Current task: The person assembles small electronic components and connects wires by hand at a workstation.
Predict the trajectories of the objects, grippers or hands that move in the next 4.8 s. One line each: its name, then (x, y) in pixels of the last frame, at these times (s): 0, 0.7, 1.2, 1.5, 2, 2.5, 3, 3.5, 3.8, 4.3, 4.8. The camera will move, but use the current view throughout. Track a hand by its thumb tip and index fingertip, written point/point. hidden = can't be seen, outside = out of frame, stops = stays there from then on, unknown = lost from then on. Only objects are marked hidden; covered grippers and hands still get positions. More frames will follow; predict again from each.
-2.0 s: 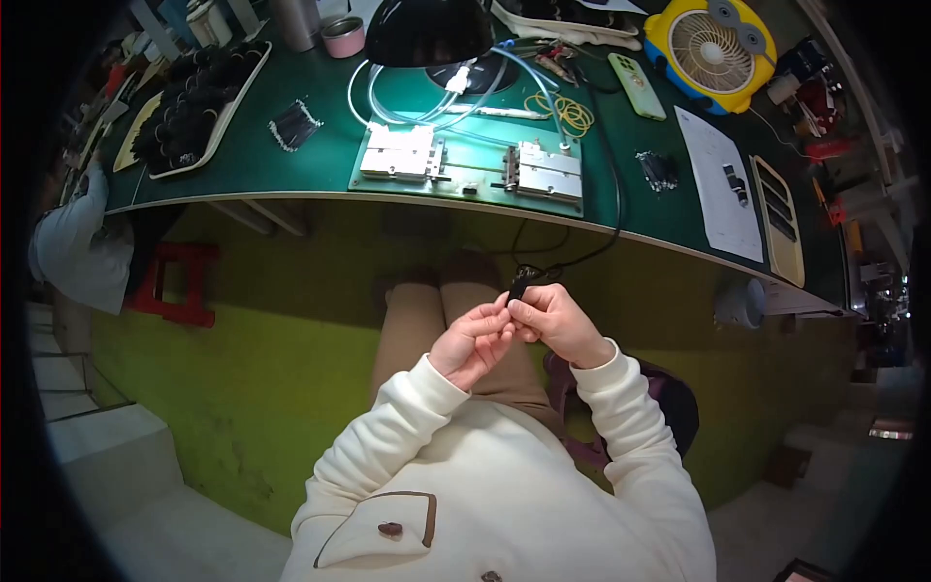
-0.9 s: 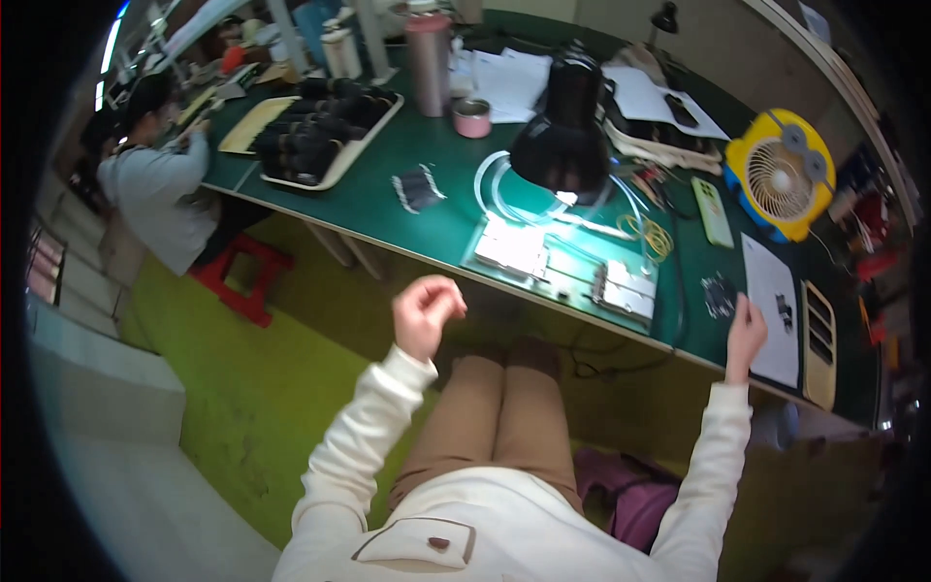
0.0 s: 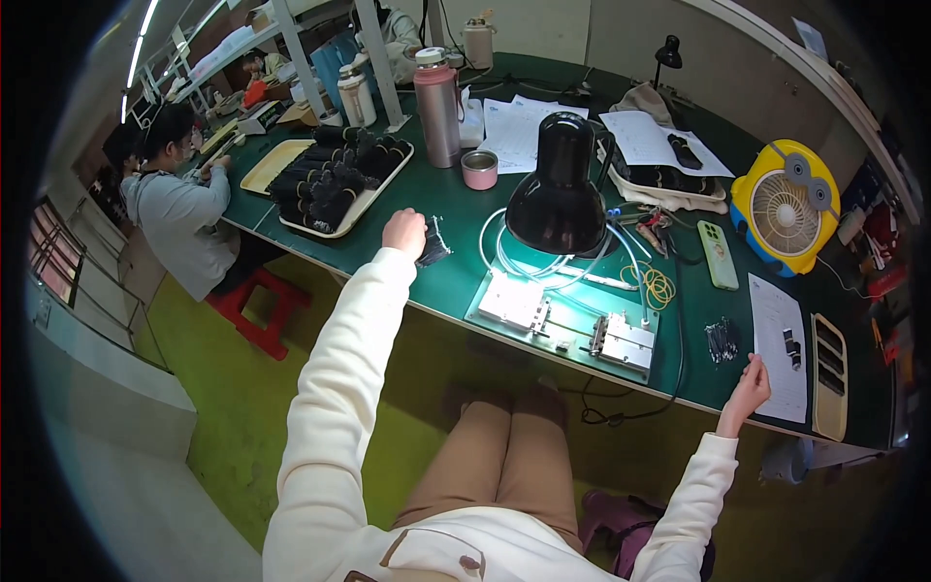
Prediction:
bundle of short black wires: hidden (411, 203) (518, 403) (521, 450) (522, 456) (517, 461) (516, 465) (521, 465) (513, 464) (505, 450) (509, 462)
left hand: (420, 228)/(419, 225) (407, 209)/(405, 211) (512, 415)/(518, 421) (514, 461)/(521, 468) (522, 473)/(531, 479) (522, 474)/(530, 480) (519, 478)/(530, 482) (527, 481)/(536, 485) (516, 482)/(528, 476) (502, 473)/(509, 471) (504, 479)/(513, 475)
right hand: (759, 357)/(749, 355) (754, 352)/(747, 349) (570, 426)/(555, 419) (516, 451)/(498, 458) (518, 462)/(504, 463) (515, 487)/(527, 439) (513, 492)/(521, 445) (518, 468)/(505, 456) (513, 461)/(494, 463) (499, 452)/(484, 452) (502, 464)/(486, 465)

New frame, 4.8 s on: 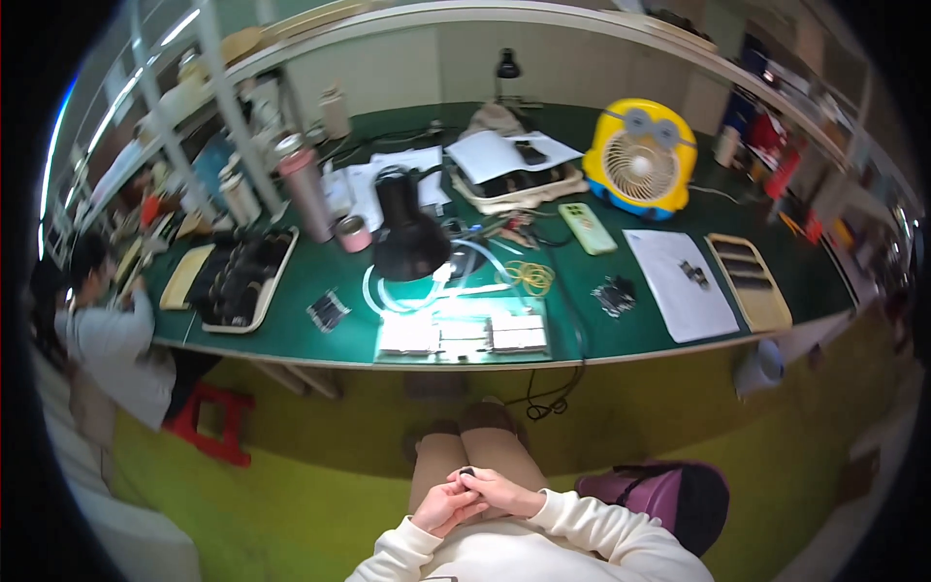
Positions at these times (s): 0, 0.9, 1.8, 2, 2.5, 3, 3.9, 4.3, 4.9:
bundle of short black wires: (467, 474) (468, 475) (465, 416) (458, 403) (449, 383) stops
left hand: (470, 490)/(477, 484) (475, 489)/(483, 484) (481, 424)/(484, 416) (478, 408)/(480, 399) (467, 384)/(469, 379) stops
right hand: (462, 477)/(449, 485) (465, 475)/(453, 480) (478, 406)/(476, 410) (474, 388)/(471, 392) (468, 363)/(462, 370) stops

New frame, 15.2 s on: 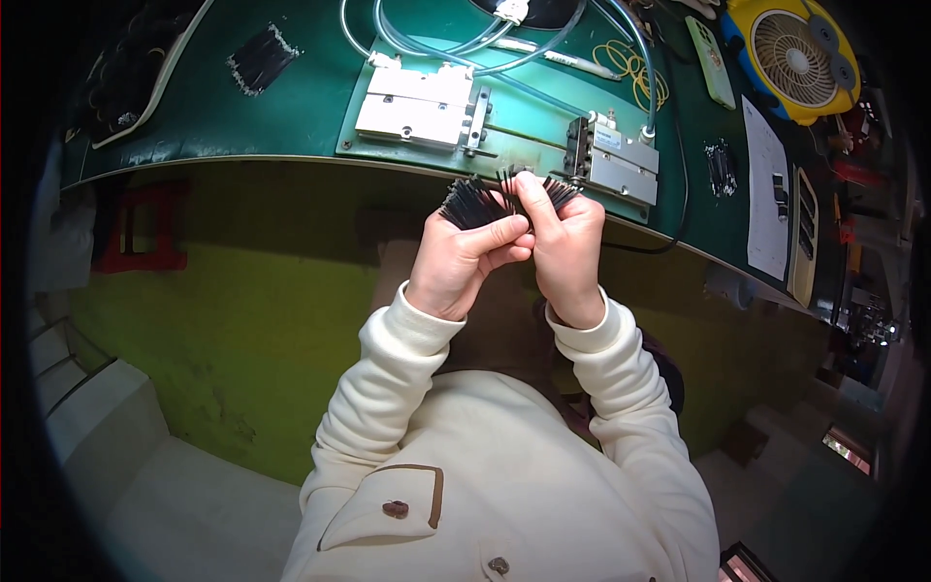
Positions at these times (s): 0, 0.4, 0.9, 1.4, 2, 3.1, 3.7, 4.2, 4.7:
bundle of short black wires: (493, 204) (493, 205) (495, 203) (496, 206) (494, 205) (474, 204) (493, 217) (497, 217) (501, 209)
left hand: (515, 219)/(518, 206) (513, 219)/(517, 208) (517, 220)/(517, 211) (518, 223)/(517, 217) (521, 217)/(519, 215) (493, 225)/(501, 212) (495, 232)/(496, 219) (504, 232)/(507, 218) unknown

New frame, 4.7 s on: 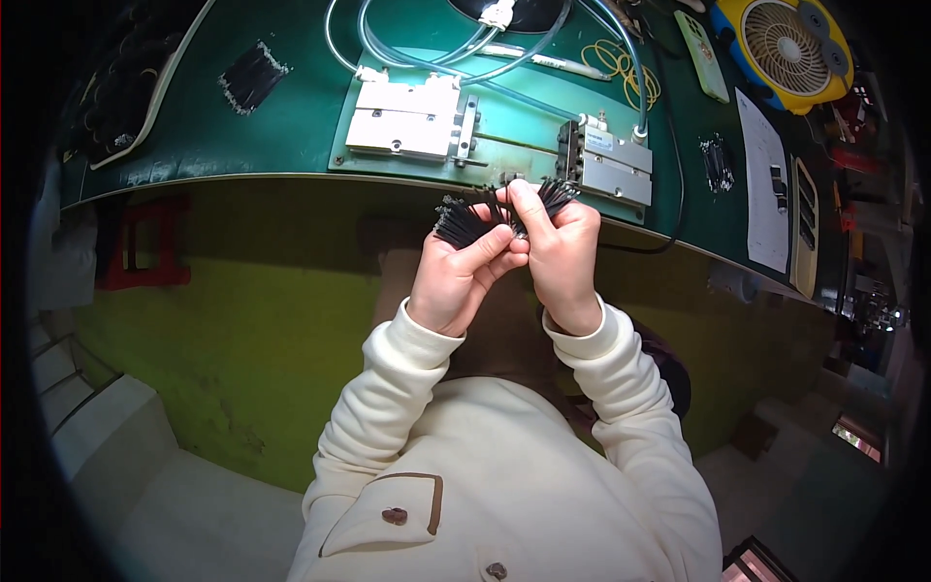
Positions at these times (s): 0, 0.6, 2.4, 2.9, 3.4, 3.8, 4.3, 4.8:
bundle of short black wires: (495, 217) (494, 220) (495, 218) (492, 253) (498, 232) (498, 220) (488, 205) (495, 233)
right hand: (518, 188)/(503, 197) (518, 192)/(499, 203) (513, 192)/(499, 198) (512, 230)/(501, 238) (518, 205)/(500, 218) (522, 189)/(506, 201) (517, 173)/(504, 190) (518, 215)/(506, 228)

